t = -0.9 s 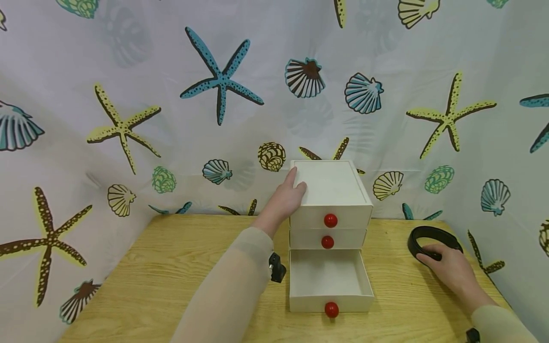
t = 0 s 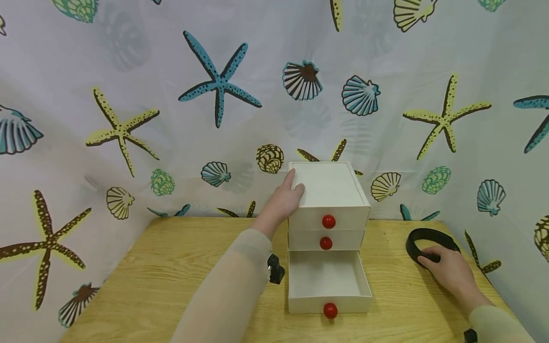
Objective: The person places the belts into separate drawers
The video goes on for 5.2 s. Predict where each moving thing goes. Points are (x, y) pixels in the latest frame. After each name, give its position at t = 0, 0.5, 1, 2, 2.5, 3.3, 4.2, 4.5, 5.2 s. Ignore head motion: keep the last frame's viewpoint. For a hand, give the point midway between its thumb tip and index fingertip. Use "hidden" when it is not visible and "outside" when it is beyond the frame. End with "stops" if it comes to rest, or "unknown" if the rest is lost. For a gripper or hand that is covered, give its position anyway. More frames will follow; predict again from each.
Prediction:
coiled black belt: (432, 248) (432, 250) (431, 251) (420, 251) (413, 254) (398, 257) (377, 268) (371, 269) (354, 273)
right hand: (391, 245) (391, 247) (392, 247) (382, 248) (377, 253) (364, 260) (348, 272) (342, 273) (328, 277)

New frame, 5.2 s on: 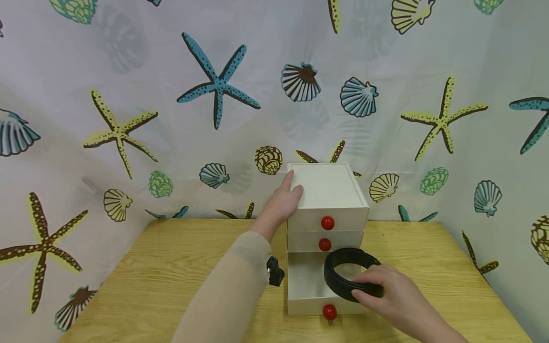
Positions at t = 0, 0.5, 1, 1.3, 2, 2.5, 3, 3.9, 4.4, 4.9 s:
coiled black belt: (353, 274) (345, 276) (340, 275) (337, 276) (331, 273) (327, 273) stops
right hand: (328, 278) (321, 278) (316, 277) (314, 276) (308, 272) (304, 272) stops

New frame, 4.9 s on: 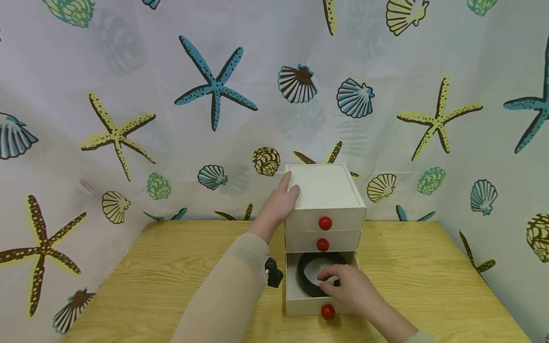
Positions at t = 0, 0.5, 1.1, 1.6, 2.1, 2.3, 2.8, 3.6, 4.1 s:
right hand: (300, 272) (302, 272) (307, 273) (311, 283) (310, 292) (310, 296) (311, 301) stops

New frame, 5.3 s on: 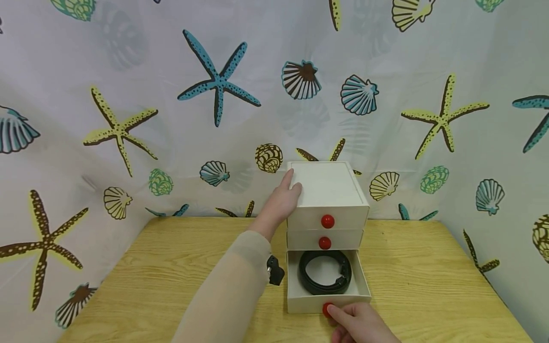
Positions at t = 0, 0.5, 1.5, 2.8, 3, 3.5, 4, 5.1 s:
white drawer with red knob: (328, 286) (327, 285) (327, 280) (326, 272) (326, 271) (324, 267) (324, 264) (323, 260)
right hand: (308, 302) (307, 300) (307, 292) (306, 279) (305, 277) (304, 270) (303, 266) (304, 259)

